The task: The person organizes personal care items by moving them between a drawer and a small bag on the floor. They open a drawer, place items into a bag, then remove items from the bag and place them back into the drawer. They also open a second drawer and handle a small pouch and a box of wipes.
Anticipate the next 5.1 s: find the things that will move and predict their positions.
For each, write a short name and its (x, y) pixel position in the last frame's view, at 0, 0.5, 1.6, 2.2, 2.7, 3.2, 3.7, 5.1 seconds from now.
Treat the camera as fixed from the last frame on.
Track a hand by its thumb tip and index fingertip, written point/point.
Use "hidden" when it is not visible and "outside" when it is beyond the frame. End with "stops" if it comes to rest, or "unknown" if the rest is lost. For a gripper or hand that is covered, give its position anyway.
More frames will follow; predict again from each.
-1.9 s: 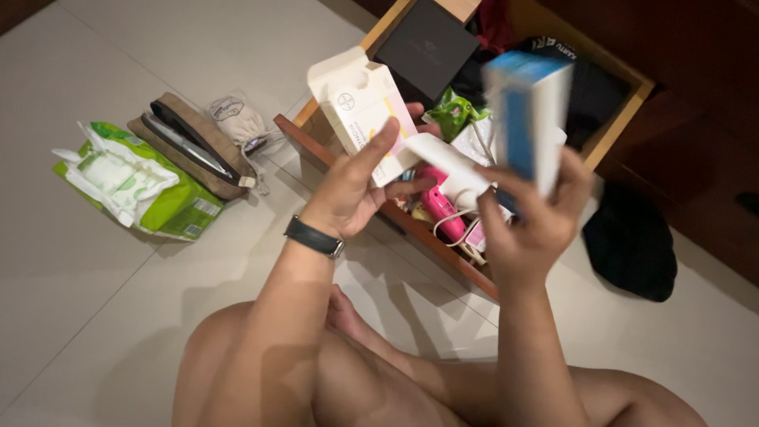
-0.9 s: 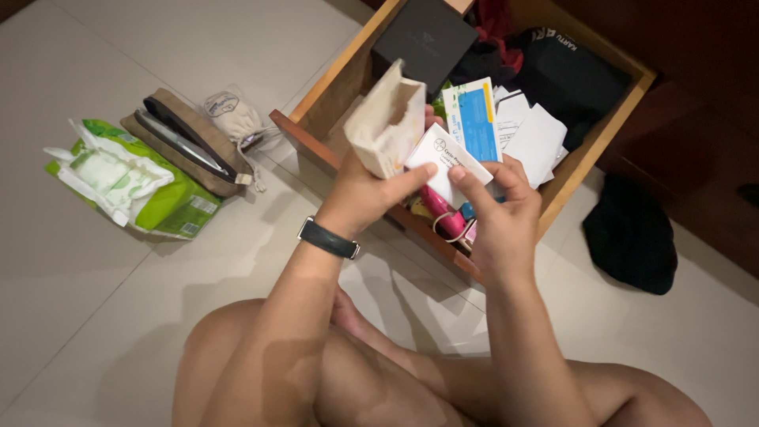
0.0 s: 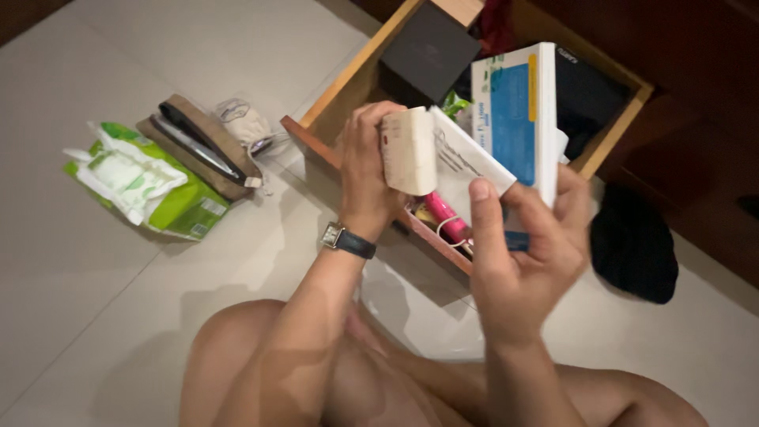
white and pink medicine box: (408, 151) (443, 151) (437, 149) (433, 124) (574, 229) outside (747, 385) (663, 306)
blue and white medicine box: (516, 128) (499, 118) (521, 150) (471, 165) (556, 213) outside (734, 364) (672, 336)
folded white leaflet: (468, 160) hidden (476, 135) (425, 159) (535, 199) outside (707, 340) (651, 314)
left hand: (418, 151)/(395, 109) (422, 170)/(421, 118) (449, 167)/(431, 117) (460, 163)/(457, 146) (549, 225)/(550, 205) outside (734, 366)/(716, 356) (660, 340)/(638, 302)
right hand: (483, 193)/(492, 188) (491, 165)/(479, 149) (524, 178)/(559, 135) (479, 195)/(506, 163) (571, 241)/(631, 211) outside outside (678, 357)/(673, 352)

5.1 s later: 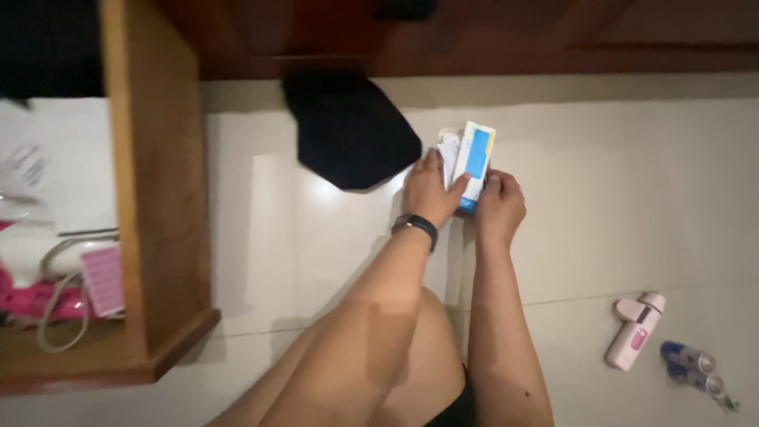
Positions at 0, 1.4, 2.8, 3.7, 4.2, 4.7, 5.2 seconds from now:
blue and white medicine box: (473, 165) (459, 144) stops
small pink and white box: (104, 280) (69, 267) (477, 150) (408, 153) stops
black and teal earbud case: (20, 227) (20, 227) (20, 227) (20, 227) outside outside outside
left hand: (467, 177)/(432, 149) outside (459, 166)/(452, 144) outside/(3, 392) outside outside outside
right hand: (493, 179)/(490, 175) (45, 234)/(22, 227) (481, 162)/(482, 164) outside outside outside outside

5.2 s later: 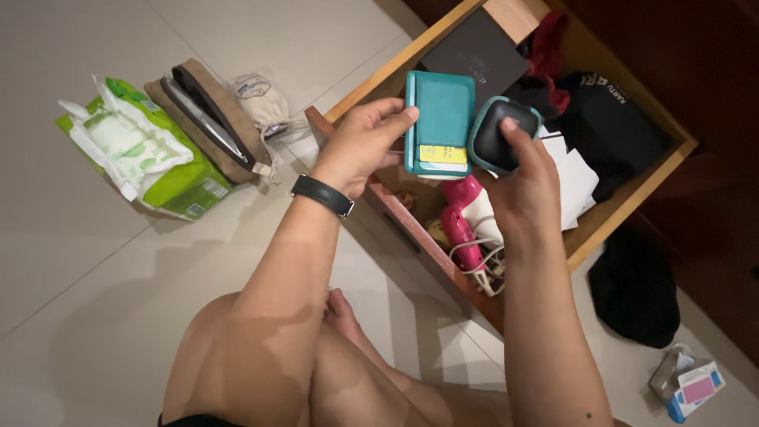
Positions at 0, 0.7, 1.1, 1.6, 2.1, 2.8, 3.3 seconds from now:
teal card holder: (439, 125) (280, 49) (300, 137) (324, 132) (330, 140) (319, 124) (314, 129)
black and teal earbud case: (503, 134) (376, 149) (306, 242) (258, 255) stops
left hand: (414, 110)/(421, 109) (228, 60)/(224, 24) (266, 142)/(264, 125) (299, 152)/(285, 81) (294, 162)/(300, 74) (273, 160)/(276, 69) (264, 156)/(276, 69)
right hand: (510, 125)/(503, 115) (389, 151)/(389, 134) (308, 235)/(316, 211) (304, 165)/(320, 109) (339, 160)/(336, 128) (308, 169)/(342, 116) (339, 159)/(357, 113)

